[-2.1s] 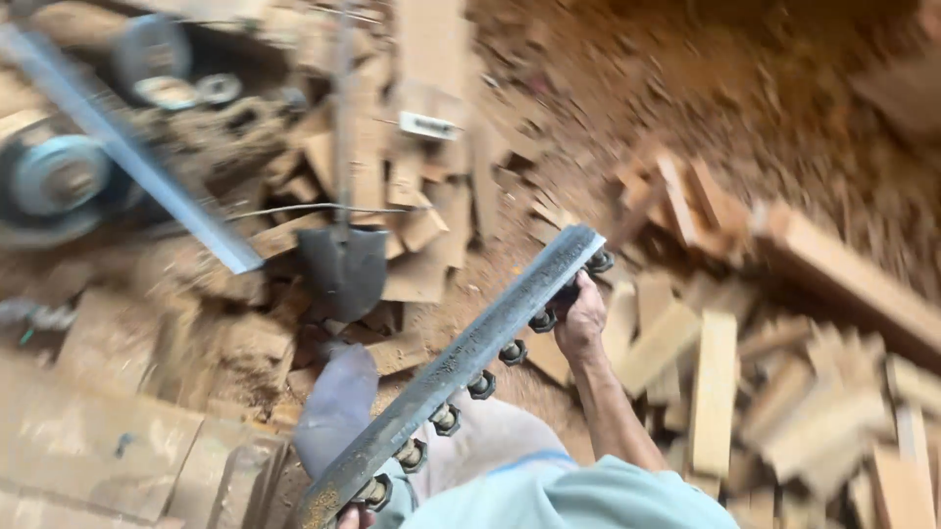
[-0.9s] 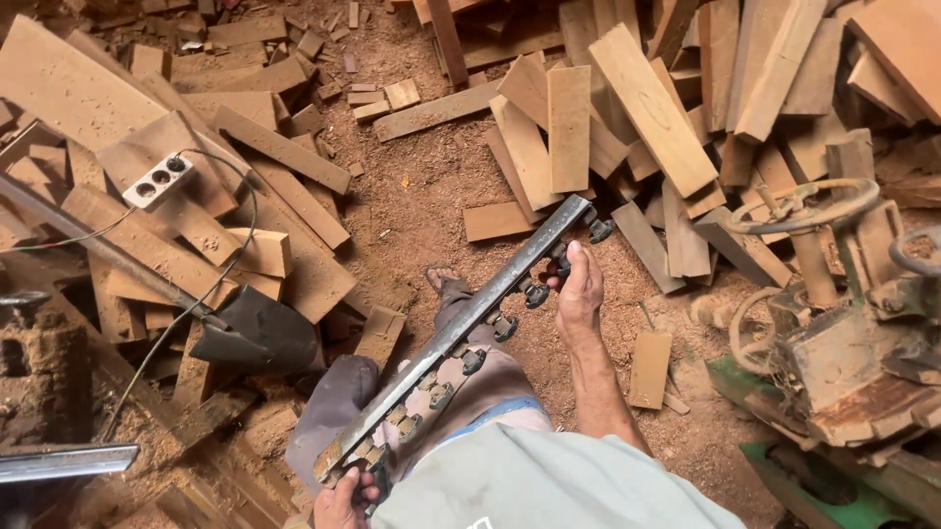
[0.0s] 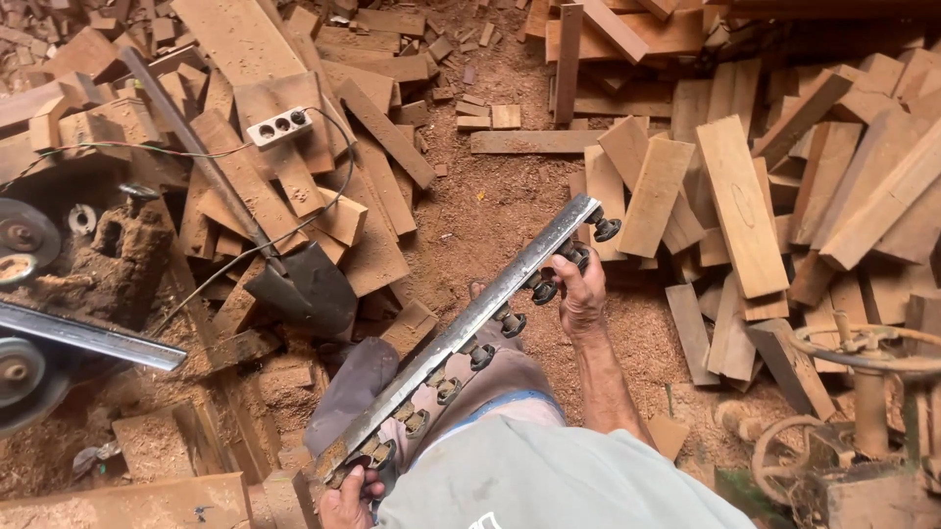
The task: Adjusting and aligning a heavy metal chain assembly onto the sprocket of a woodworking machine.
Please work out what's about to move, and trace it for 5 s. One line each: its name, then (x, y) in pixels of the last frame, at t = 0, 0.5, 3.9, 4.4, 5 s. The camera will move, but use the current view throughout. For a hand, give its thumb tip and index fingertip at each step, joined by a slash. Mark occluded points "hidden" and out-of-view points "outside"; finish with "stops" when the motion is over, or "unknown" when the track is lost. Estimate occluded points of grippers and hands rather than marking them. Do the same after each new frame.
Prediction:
long metal blade clamp with a row of knobs: (468, 335) (455, 332) (193, 371) (178, 369) (178, 367)
right hand: (557, 259)/(582, 242) (525, 262)/(554, 228) (63, 360)/(85, 333) (239, 395)/(265, 373) (272, 409)/(271, 381)

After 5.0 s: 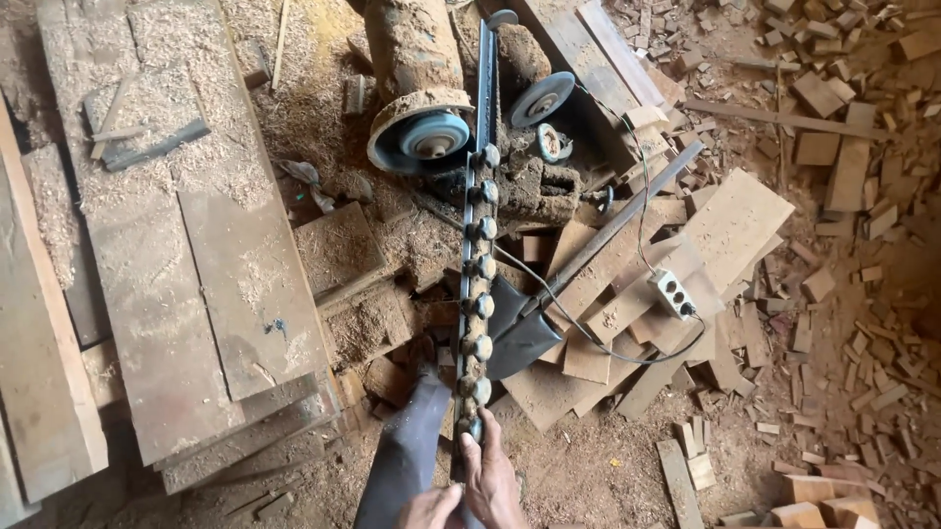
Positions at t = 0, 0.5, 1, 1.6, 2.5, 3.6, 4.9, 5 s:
long metal blade clamp with a row of knobs: (478, 301) (479, 212) (485, 89) (481, 236) (481, 93) (478, 124) (476, 145) (473, 114)
left hand: (454, 478)/(457, 487) (406, 460)/(367, 444) (406, 436)/(365, 421) (408, 432)/(385, 422) stops
right hand: (469, 436)/(482, 405) (473, 344)/(480, 322) (483, 189)/(484, 178) (471, 373)/(479, 352) (481, 185)/(483, 179) (476, 235)/(481, 221) (476, 255)/(484, 241) (477, 216)/(483, 206)

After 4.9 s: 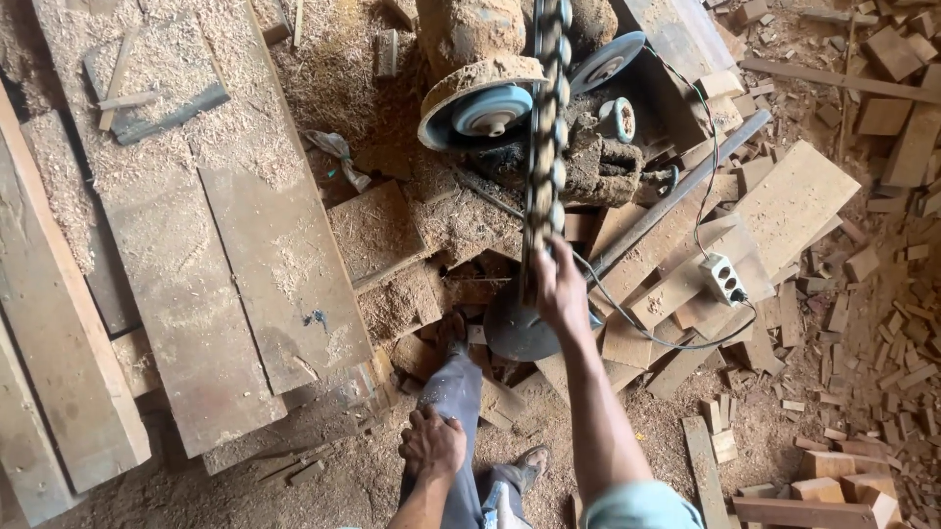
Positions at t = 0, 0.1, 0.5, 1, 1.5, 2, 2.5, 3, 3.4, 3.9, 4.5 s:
long metal blade clamp with a row of knobs: (548, 125) (548, 88) (544, 125) (543, 256) (544, 84) (543, 181) (543, 201) (548, 65) (549, 185) (542, 231) (549, 60)
left hand: (451, 417)/(433, 413) (451, 419)/(428, 407) (451, 425)/(427, 414) (458, 422)/(437, 419) (451, 422)/(430, 412) (454, 426)/(433, 419) (456, 423)/(445, 430) (450, 426)/(428, 414) (450, 429)/(431, 429) (451, 415)/(435, 425) (449, 422)/(428, 414)
right hand: (545, 252)/(548, 233) (548, 208)/(548, 194) (547, 247)/(550, 228) (540, 409)/(544, 381) (549, 189)/(554, 175) (539, 332)/(547, 307) (542, 355)/(546, 330) (547, 177)/(548, 164) (542, 333)/(541, 307) (536, 385)/(540, 356) (548, 174)/(546, 161)

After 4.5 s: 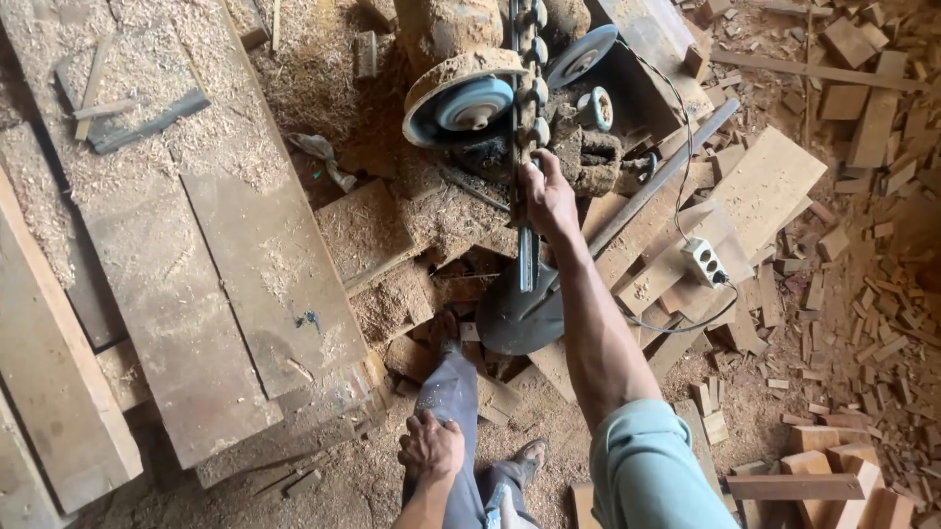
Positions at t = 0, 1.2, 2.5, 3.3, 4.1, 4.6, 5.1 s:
long metal blade clamp with a row of knobs: (529, 56) (526, 121) (529, 188) (526, 120) (527, 149) (522, 75) (529, 222)
left hand: (448, 420)/(426, 414) (450, 417)/(432, 416) (453, 416)/(441, 428) (454, 423)/(435, 423) stops
right hand: (534, 166)/(532, 154) (535, 251)/(536, 233) (537, 333)/(537, 310) (537, 252)/(537, 236) (535, 294)/(535, 273) (533, 179)/(534, 165) (536, 368)/(535, 345)

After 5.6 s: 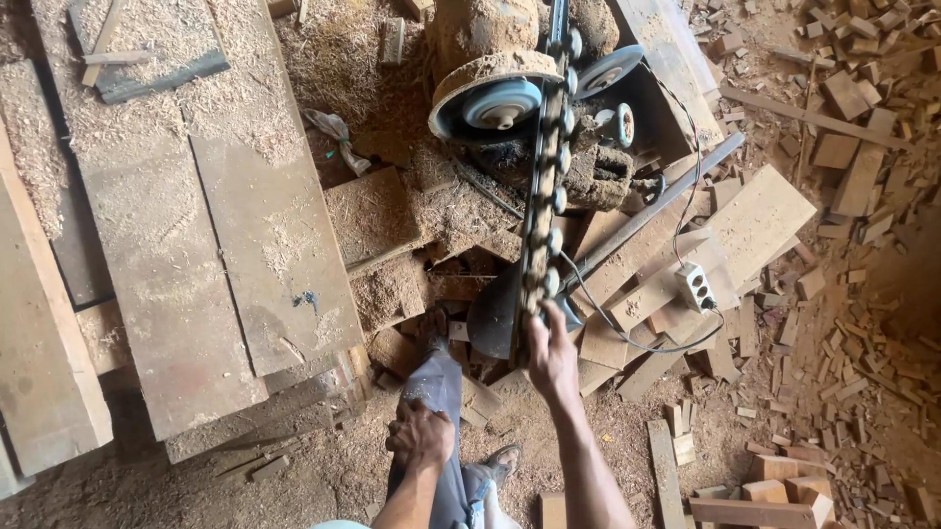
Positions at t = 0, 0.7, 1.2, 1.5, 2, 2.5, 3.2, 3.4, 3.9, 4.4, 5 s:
long metal blade clamp with a row of knobs: (548, 179) (555, 107) (541, 261) (549, 169) (551, 76) (543, 206) (550, 145) (554, 99) (551, 115) (539, 261) (551, 85)
right hand: (539, 320)/(540, 300) (551, 225)/(552, 210) (531, 410)/(534, 383) (541, 314)/(543, 294) (553, 183)/(552, 169) (536, 351)/(539, 330) (543, 288)/(542, 269) (548, 227)/(553, 209) (549, 241)/(554, 225) (530, 407)/(533, 382) (549, 211)/(552, 196)

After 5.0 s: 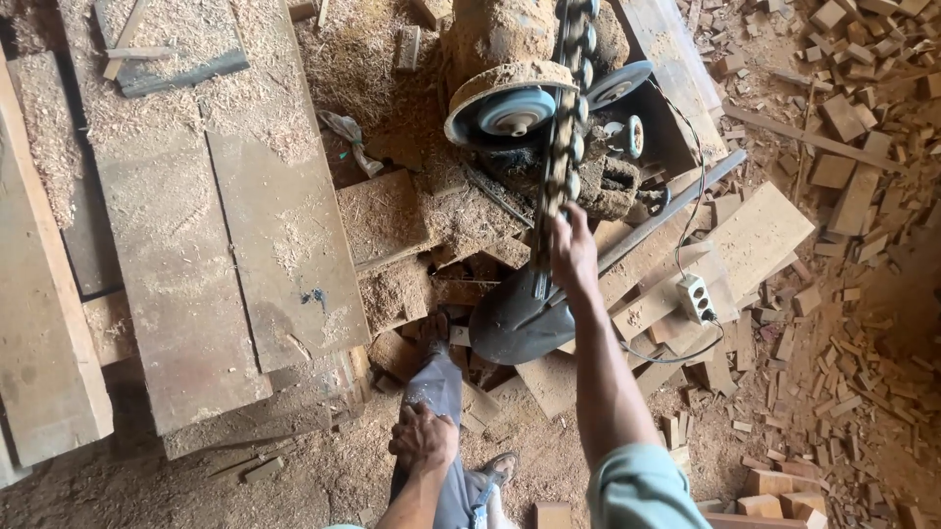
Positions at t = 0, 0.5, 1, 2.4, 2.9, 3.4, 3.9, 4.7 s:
long metal blade clamp with a row of knobs: (568, 96) (564, 144) (550, 260) (547, 267) (564, 133) (563, 88) (548, 278) (568, 73)
right hand: (562, 218)/(564, 204) (555, 277)/(556, 262) (539, 403)/(543, 377) (536, 412)/(539, 387) (555, 270)/(558, 253) (561, 209)/(565, 196) (536, 419)/(538, 394) (564, 186)/(568, 173)

